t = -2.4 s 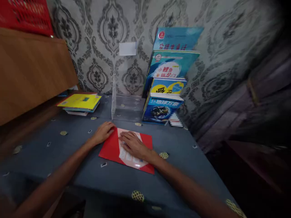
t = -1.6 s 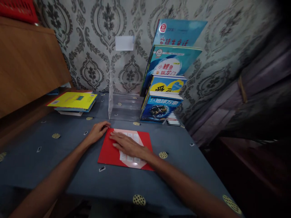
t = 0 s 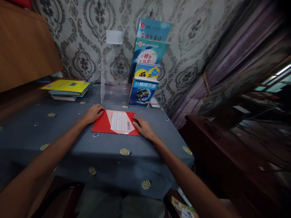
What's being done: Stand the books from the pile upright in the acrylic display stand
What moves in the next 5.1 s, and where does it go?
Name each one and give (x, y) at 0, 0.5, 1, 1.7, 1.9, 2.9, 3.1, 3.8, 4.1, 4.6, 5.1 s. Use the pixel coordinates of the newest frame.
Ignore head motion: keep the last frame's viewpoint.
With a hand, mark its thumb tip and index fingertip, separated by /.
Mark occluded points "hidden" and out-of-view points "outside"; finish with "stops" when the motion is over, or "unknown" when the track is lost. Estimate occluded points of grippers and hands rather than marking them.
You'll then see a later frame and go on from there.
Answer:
red picture puzzle book: (116, 122) (115, 122) (115, 122) (116, 123) (116, 121) (117, 122) (118, 122) (118, 122) (117, 119) (118, 120) (126, 102)
left hand: (103, 111)/(104, 111) (101, 113)/(104, 112) (101, 113)/(104, 112) (101, 114)/(103, 112) (101, 113)/(103, 111) (101, 113)/(105, 111) (111, 115)/(115, 113) (105, 112)/(109, 111) (120, 136)/(122, 123) (113, 132)/(120, 129) (116, 99)/(115, 105)
right hand: (133, 122)/(131, 117) (133, 123)/(130, 118) (133, 123)/(131, 119) (135, 123)/(132, 119) (135, 123)/(132, 118) (130, 116)/(128, 111) (130, 116)/(127, 111) (130, 116)/(128, 112) (123, 119)/(118, 114) (133, 114)/(129, 110) (141, 103)/(137, 102)

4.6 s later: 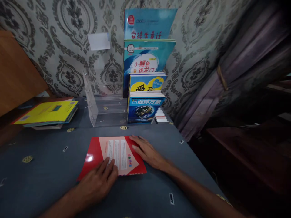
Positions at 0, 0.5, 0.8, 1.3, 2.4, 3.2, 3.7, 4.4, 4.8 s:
red picture puzzle book: (113, 156) (118, 140) (117, 150) (121, 164) (119, 163) (120, 163) (121, 165) (121, 163) (116, 149)
left hand: (107, 178)/(117, 168) (99, 147)/(101, 152) (97, 135)/(100, 140) (102, 143)/(102, 146) (106, 141)/(108, 135) (112, 200)/(121, 176) (110, 158)/(109, 144) (111, 149)/(111, 142) (102, 134)/(105, 128)
right hand: (132, 147)/(127, 138) (141, 136)/(135, 129) (140, 136)/(131, 135) (136, 143)/(138, 148) (131, 185)/(125, 167) (133, 203)/(123, 186) (117, 165)/(114, 152) (123, 156)/(123, 141) (133, 134)/(126, 135)

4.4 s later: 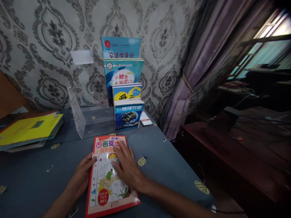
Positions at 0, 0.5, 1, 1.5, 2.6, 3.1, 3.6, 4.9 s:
red picture puzzle book: (111, 171) (105, 157) (103, 159) (102, 160) (95, 154) (96, 148) (97, 145) (106, 179)
left hand: (100, 158)/(100, 151) (90, 144)/(93, 138) (97, 166)/(97, 156) unknown
right hand: (113, 163)/(113, 148) (120, 139)/(114, 142) (121, 144)/(112, 148) (122, 151)/(113, 149) (108, 159)/(114, 149) (118, 143)/(116, 148) (111, 118)/(107, 121) (124, 146)/(121, 152)

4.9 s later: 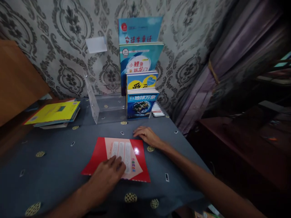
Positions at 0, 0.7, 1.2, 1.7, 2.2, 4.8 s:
red picture puzzle book: (118, 157) (118, 160) (113, 152) (116, 128) (109, 128) (95, 54)
left hand: (113, 172)/(124, 167) (111, 178)/(124, 166) (111, 163)/(117, 160) (96, 126)/(101, 134) (96, 131)/(97, 129) unknown
right hand: (136, 132)/(132, 138) (115, 147)/(109, 144) (143, 153)/(136, 144) (125, 133)/(125, 130) (121, 131)/(119, 126) (107, 90)/(102, 87)

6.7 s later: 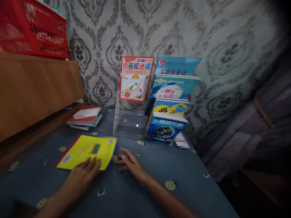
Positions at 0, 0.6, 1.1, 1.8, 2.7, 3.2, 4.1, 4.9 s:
yellow math workbook: (89, 153) (132, 178) (137, 174) (139, 178) (144, 169) (136, 153) (136, 178) (134, 179)
left hand: (93, 169)/(101, 162) outside/(161, 205) unknown
right hand: (121, 154)/(118, 149) (132, 164)/(127, 162) (107, 167)/(111, 149) (149, 172)/(150, 159) (164, 175)/(159, 173) (142, 170)/(137, 167) (123, 160)/(119, 153) (139, 171)/(140, 155)

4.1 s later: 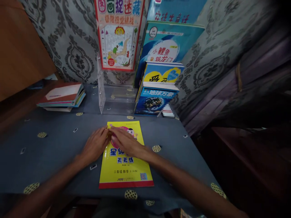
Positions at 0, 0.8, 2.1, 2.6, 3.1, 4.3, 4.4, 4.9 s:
yellow math workbook: (125, 152) (124, 151) (124, 151) (123, 151) (125, 152) (126, 125) (125, 124) (125, 118)
left hand: (109, 136)/(111, 133) (109, 137)/(110, 133) (110, 140)/(111, 133) (117, 177)/(128, 166) (111, 148)/(110, 134) (106, 123)/(111, 116) (106, 124)/(111, 117) (108, 122)/(117, 121)
right hand: (112, 136)/(108, 130) (130, 142)/(130, 129) (129, 148)/(126, 136) (130, 158)/(128, 143) (137, 170)/(134, 153) (145, 127)/(141, 128) (143, 129)/(140, 130) (139, 120)/(138, 119)

